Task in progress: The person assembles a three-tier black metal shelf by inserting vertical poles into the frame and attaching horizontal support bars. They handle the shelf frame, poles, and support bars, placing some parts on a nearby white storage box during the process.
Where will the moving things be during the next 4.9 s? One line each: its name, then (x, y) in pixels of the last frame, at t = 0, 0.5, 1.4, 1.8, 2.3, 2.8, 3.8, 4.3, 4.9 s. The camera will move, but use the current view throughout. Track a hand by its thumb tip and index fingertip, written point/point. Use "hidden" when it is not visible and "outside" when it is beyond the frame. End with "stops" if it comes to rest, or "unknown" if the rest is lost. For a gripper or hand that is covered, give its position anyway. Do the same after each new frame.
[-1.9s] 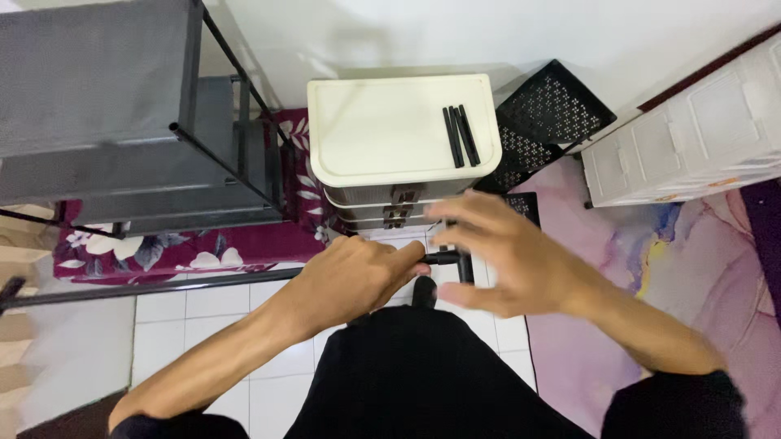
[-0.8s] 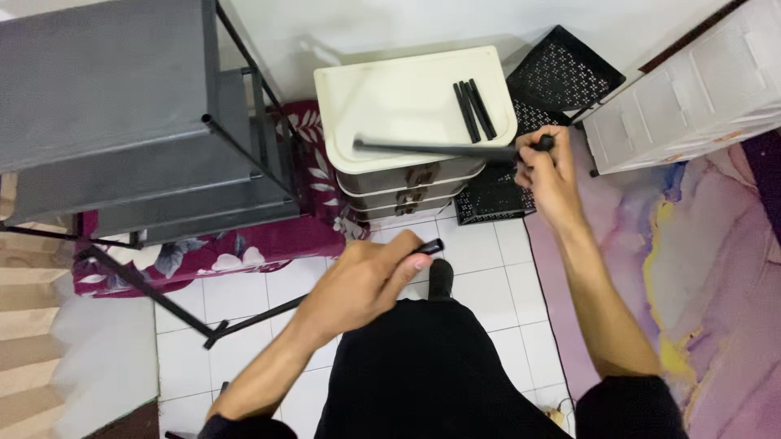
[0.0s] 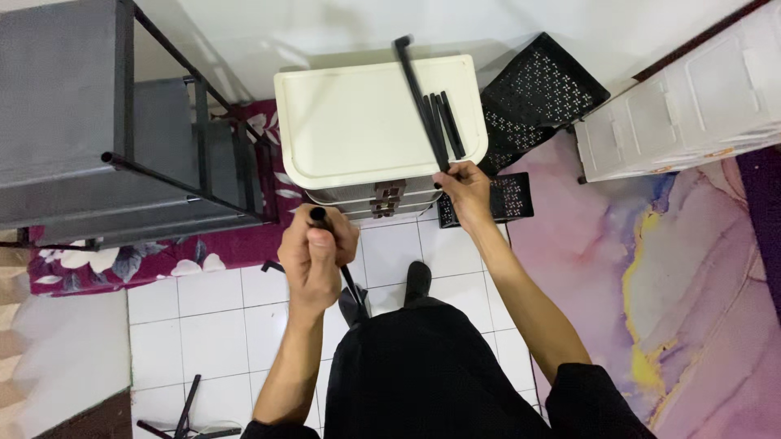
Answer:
long black metal pole: (343, 268) (345, 234) (340, 218) (319, 203) (207, 253) (271, 282) (232, 357) (244, 354) (223, 345)
black support bar with T-shaped ends: (422, 110) (406, 124) (390, 120) (387, 125) (380, 121) stops
black support bar with T-shaped ends: (278, 267) (360, 271) (346, 270) (345, 261) (403, 253) (397, 228) (397, 296) (407, 312) (434, 307)
left hand: (316, 236)/(338, 233) (297, 199)/(325, 200) (292, 167)/(316, 172) (248, 147)/(279, 152) outside/(24, 268) (265, 274)/(224, 240) (360, 325)/(352, 326) (370, 343)/(357, 332) (376, 304)/(358, 296)
right hand: (440, 175)/(449, 175) (420, 172)/(424, 169) (388, 169)/(397, 165) (389, 171)/(398, 162) (417, 230)/(418, 220) (379, 240)/(381, 219) (382, 317)/(379, 291) (390, 333)/(393, 305) (390, 288)/(399, 275)

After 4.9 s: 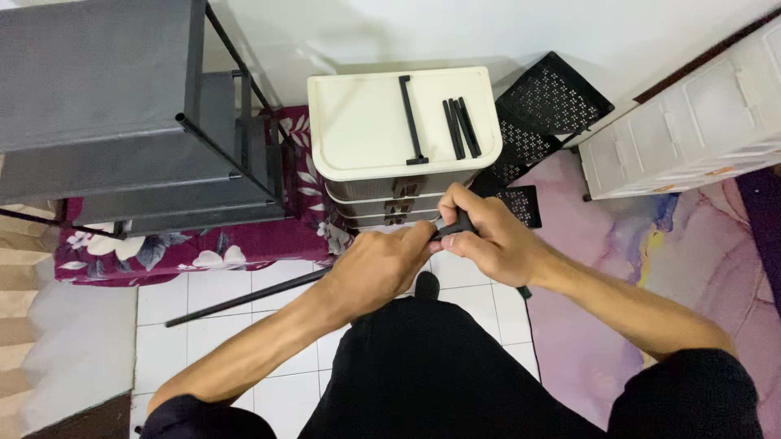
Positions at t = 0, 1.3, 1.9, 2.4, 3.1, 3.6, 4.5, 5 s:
long black metal pole: (305, 279) (289, 291) (390, 238) (400, 203) (417, 194) (412, 196) (405, 193) (412, 194)
black support bar with T-shaped ends: (491, 252) (586, 160) (447, 197) (408, 131) (423, 125) (456, 100) (446, 108) (442, 112)
left hand: (440, 248)/(421, 243) (380, 252)/(364, 270) (442, 185)/(436, 180) (411, 129)/(417, 127) (417, 114)/(421, 112) (382, 130)/(387, 131) (373, 130)/(381, 131) (359, 118)/(367, 115)
right hand: (449, 237)/(458, 226) (552, 224)/(574, 202) (449, 121)/(451, 95) (459, 151)/(437, 139) (437, 171)/(432, 159) (454, 138)/(456, 142) (440, 136)/(446, 140) (437, 139)/(446, 135)

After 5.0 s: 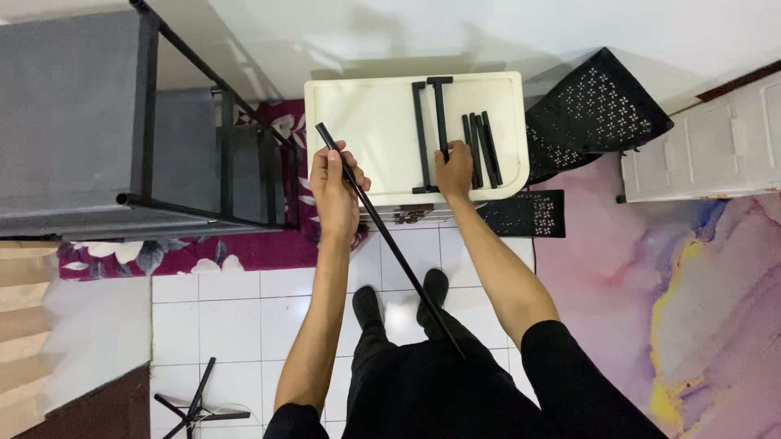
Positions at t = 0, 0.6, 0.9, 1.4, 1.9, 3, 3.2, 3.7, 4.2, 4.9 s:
long black metal pole: (390, 240) (386, 228) (396, 213) (484, 101) (479, 106) (460, 121) (453, 111) (433, 101) (431, 102) (421, 101)
black support bar with T-shaped ends: (421, 137) (421, 137) (421, 137) (417, 128) (424, 127) (377, 176) stops
black support bar with T-shaped ends: (441, 129) (439, 131) (439, 131) (440, 127) (441, 127) (378, 159) stops
left hand: (333, 151)/(344, 146) (324, 144)/(336, 139) (320, 130)/(330, 124) (444, 152)/(423, 132) (451, 156)/(415, 127) (363, 181)/(369, 152) (378, 140)/(380, 116) (380, 106)/(387, 92) (376, 108)/(384, 95) (369, 104)/(375, 92)
right hand: (437, 151)/(448, 147) (440, 150)/(450, 144) (425, 235)/(420, 226) (509, 194)/(510, 181) (521, 180)/(522, 168) (473, 129)/(466, 118) (460, 115)/(453, 105) (450, 99)/(442, 92) (448, 99)/(440, 92) (453, 97)/(449, 87)

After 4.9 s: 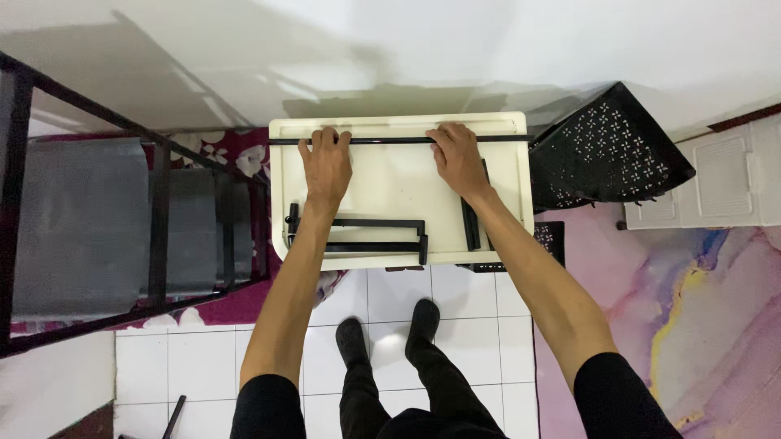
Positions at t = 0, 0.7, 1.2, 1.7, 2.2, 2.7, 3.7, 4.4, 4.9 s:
left hand: (340, 150)/(346, 136) (351, 154)/(355, 146) (359, 162)/(355, 137) (373, 195)/(350, 160) (259, 341)/(246, 312) outside/(91, 409) (151, 285)/(117, 258) (158, 270)/(154, 255) (155, 271)/(152, 257)
right hand: (433, 145)/(428, 135) (445, 151)/(441, 139) (443, 155)/(443, 136) (424, 191)/(428, 164) (342, 282)/(340, 256) (186, 395)/(183, 374) (86, 282)/(89, 259) (101, 233)/(130, 239) (64, 249)/(103, 263)

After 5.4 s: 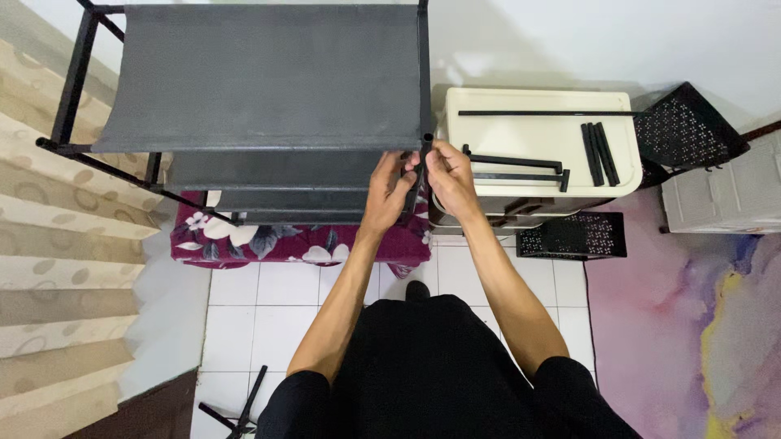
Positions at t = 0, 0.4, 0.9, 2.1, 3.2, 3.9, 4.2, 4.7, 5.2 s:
left hand: (410, 168)/(413, 153) (409, 153)/(418, 148) (412, 152)/(420, 154) (129, 201)/(122, 187) (127, 190)/(128, 174) (137, 194)/(138, 182) (135, 196)/(133, 183) (93, 121)/(98, 113) (117, 29)/(132, 24)
right hand: (430, 154)/(419, 152) (427, 153)/(416, 150) (428, 151)/(420, 153) (168, 194)/(166, 191) (58, 171)/(61, 166) (110, 171)/(86, 176) (116, 184)/(83, 187) (225, 121)/(233, 113) (98, 26)/(117, 24)

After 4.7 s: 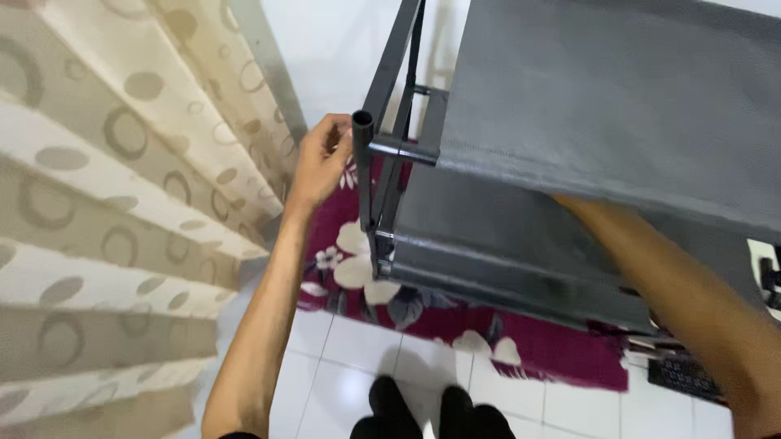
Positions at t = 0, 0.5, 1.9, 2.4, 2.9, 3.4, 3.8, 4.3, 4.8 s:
black-framed rack with gray fabric shelves: (574, 171) (574, 171) (574, 171) (574, 171) (574, 171) (574, 171) (574, 171) (569, 155) (594, 163)
left hand: (356, 131)/(358, 122) (408, 29)/(413, 27) (759, 339)/(748, 322) outside outside outside outside (609, 258)/(532, 262) (589, 230)/(529, 203)
right hand: (482, 166)/(487, 156) (407, 20)/(414, 23) outside outside outside outside outside outside (748, 238)/(728, 233)

